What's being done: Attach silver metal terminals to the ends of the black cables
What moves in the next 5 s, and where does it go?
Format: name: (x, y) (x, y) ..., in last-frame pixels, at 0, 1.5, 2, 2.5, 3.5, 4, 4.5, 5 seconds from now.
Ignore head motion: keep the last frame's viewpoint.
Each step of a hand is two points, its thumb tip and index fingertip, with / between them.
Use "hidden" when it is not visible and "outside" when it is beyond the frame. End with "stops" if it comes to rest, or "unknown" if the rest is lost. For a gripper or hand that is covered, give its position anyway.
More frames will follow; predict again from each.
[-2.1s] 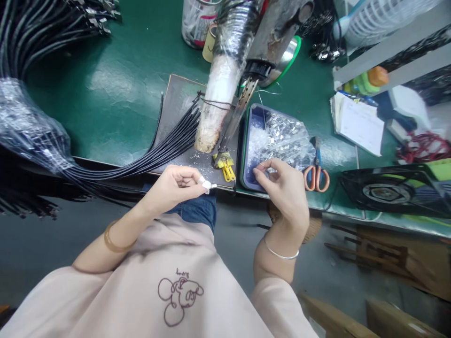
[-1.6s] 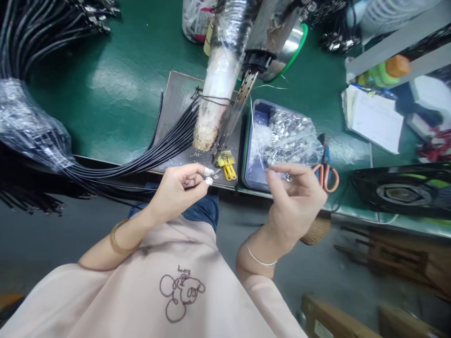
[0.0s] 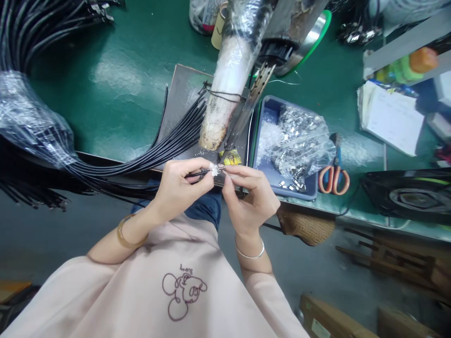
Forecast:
black cable: (198, 174) (179, 146) hidden hidden hidden hidden hidden hidden
black cable: hidden hidden (189, 156) (207, 200) (197, 182) (198, 185) (204, 192) (203, 192)
silver metal terminal: hidden hidden hidden (280, 173) (227, 176) (224, 179) stops
thin solder wire: hidden (307, 172) hidden hidden (238, 153) hidden hidden hidden
left hand: (209, 174)/(218, 177) (183, 148)/(187, 153) (184, 154)/(186, 160) (222, 207)/(227, 214) (221, 183)/(217, 189) (217, 182)/(218, 188) (215, 185)/(221, 190) (214, 186)/(218, 194)
right hand: (225, 177)/(226, 182) (302, 185)/(310, 184) unknown

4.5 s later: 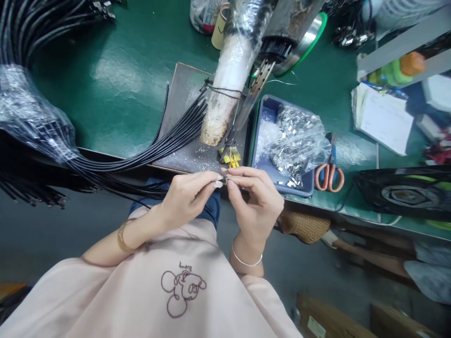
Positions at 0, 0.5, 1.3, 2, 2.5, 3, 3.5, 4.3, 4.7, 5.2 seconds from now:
black cable: (204, 188) (203, 187) (197, 185) (198, 186) (196, 183) (194, 176) (196, 173) (199, 166) stops
silver metal terminal: (223, 179) (223, 177) (220, 175) (221, 178) (220, 182) (221, 177) (220, 170) (221, 160) (221, 159) (221, 163)
left hand: (215, 181)/(222, 186) (215, 181)/(218, 190) (221, 187)/(217, 192) (231, 191)/(214, 193) (222, 185)/(216, 188) (224, 180)/(214, 183) (221, 175)/(217, 178) (217, 165)/(220, 169) (217, 163)/(221, 167) (214, 169)/(218, 174)
right hand: (229, 180)/(224, 182) (226, 179)/(222, 182) (224, 181)/(220, 181) (223, 183)/(220, 184) (243, 177)/(238, 180) (223, 187)/(226, 189) (224, 178)/(226, 182) (225, 168)/(224, 174) (221, 169)/(222, 174) (225, 170)/(224, 178)

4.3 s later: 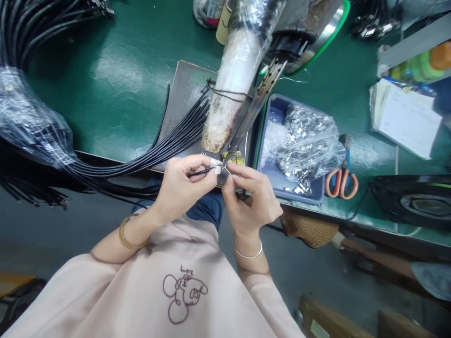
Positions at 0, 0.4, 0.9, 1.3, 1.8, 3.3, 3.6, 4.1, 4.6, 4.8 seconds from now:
black cable: (199, 173) (198, 172) (199, 176) (198, 172) (198, 173) (198, 174) (197, 175) (197, 181) (191, 194) (187, 196)
silver metal terminal: (223, 166) (222, 166) (222, 170) (223, 167) (222, 167) (222, 168) (222, 168) (227, 173) (219, 200) (212, 210)
thin solder wire: hidden hidden hidden hidden hidden hidden hidden (239, 165) (280, 177) (273, 171)
left hand: (218, 172)/(221, 176) (218, 170)/(223, 174) (215, 176)/(219, 181) (216, 172)/(221, 175) (216, 172)/(218, 175) (216, 173)/(219, 177) (216, 174)/(219, 177) (209, 180)/(209, 191) (215, 204)/(209, 205) (209, 217)/(202, 211)
right hand: (227, 175)/(225, 182) (223, 176)/(223, 182) (227, 177)/(225, 186) (225, 174)/(224, 180) (226, 176)/(225, 186) (226, 176)/(224, 182) (224, 179)/(224, 187) (236, 183)/(236, 185) (305, 207)/(281, 209) (269, 173)/(271, 179)

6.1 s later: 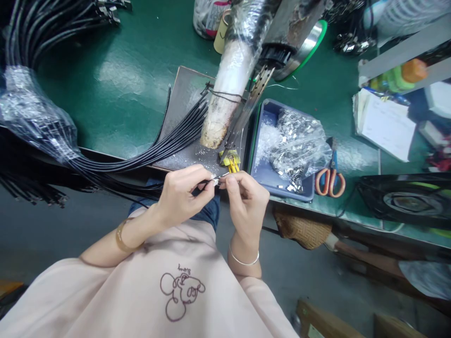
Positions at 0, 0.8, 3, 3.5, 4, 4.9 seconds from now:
black cable: (202, 185) (195, 171) hidden hidden hidden hidden
black cable: hidden hidden (181, 164) (180, 188) (208, 205) (196, 177)
silver metal terminal: hidden hidden hidden (278, 175) (264, 174) (229, 170)
left hand: (210, 179)/(209, 193) (217, 172)/(216, 177) (184, 160)/(190, 165) (196, 195)/(193, 200) (220, 215)/(224, 217) (220, 182)/(215, 183)
right hand: (227, 176)/(220, 188) (226, 177)/(228, 180) (278, 177)/(281, 179) (278, 176)/(282, 179) unknown

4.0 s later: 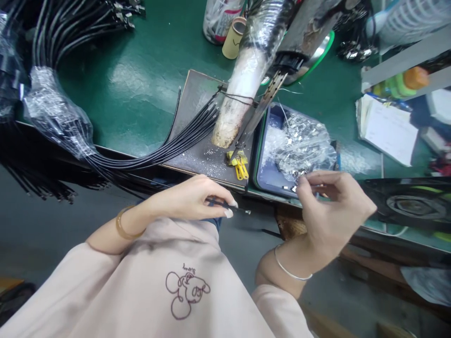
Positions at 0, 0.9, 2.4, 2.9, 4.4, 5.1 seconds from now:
black cable: (217, 203) (207, 175) (206, 179) (204, 173) (207, 166) (208, 166)
silver metal terminal: (271, 174) (239, 169) (230, 177) (230, 172) (231, 163) (231, 162)
left hand: (229, 213)/(233, 214) (230, 180)/(225, 181) (228, 180)/(224, 185) (226, 174)/(224, 180) (230, 166)/(225, 174) (228, 166)/(225, 173)

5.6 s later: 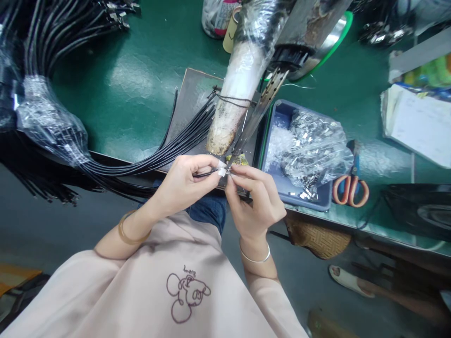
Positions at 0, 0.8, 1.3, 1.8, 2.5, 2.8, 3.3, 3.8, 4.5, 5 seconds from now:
black cable: (204, 174) (205, 182) (209, 193) (199, 192) (202, 204) (202, 186) (206, 192) (210, 192) (202, 191) (203, 177)
silver metal terminal: (228, 170) (231, 175) (232, 185) (223, 190) (226, 211) (229, 184) (232, 184) (231, 187) (228, 184) (227, 174)
left hand: (224, 174)/(223, 181) (223, 181)/(225, 186) (222, 190)/(224, 199) (223, 193)/(221, 205) (222, 215)/(220, 220) (224, 194)/(218, 201) (219, 192)/(213, 195) (220, 192)/(218, 197) (222, 191)/(222, 200) (219, 177)/(218, 186)
right hand: (229, 177)/(227, 182) (234, 179)/(233, 181) (240, 184)/(242, 190) (224, 194)/(224, 194) (271, 172)/(276, 178) (286, 185)/(289, 191) (236, 190)/(234, 183) (235, 190)/(233, 183) (245, 193)/(244, 188) (230, 185)/(232, 191)

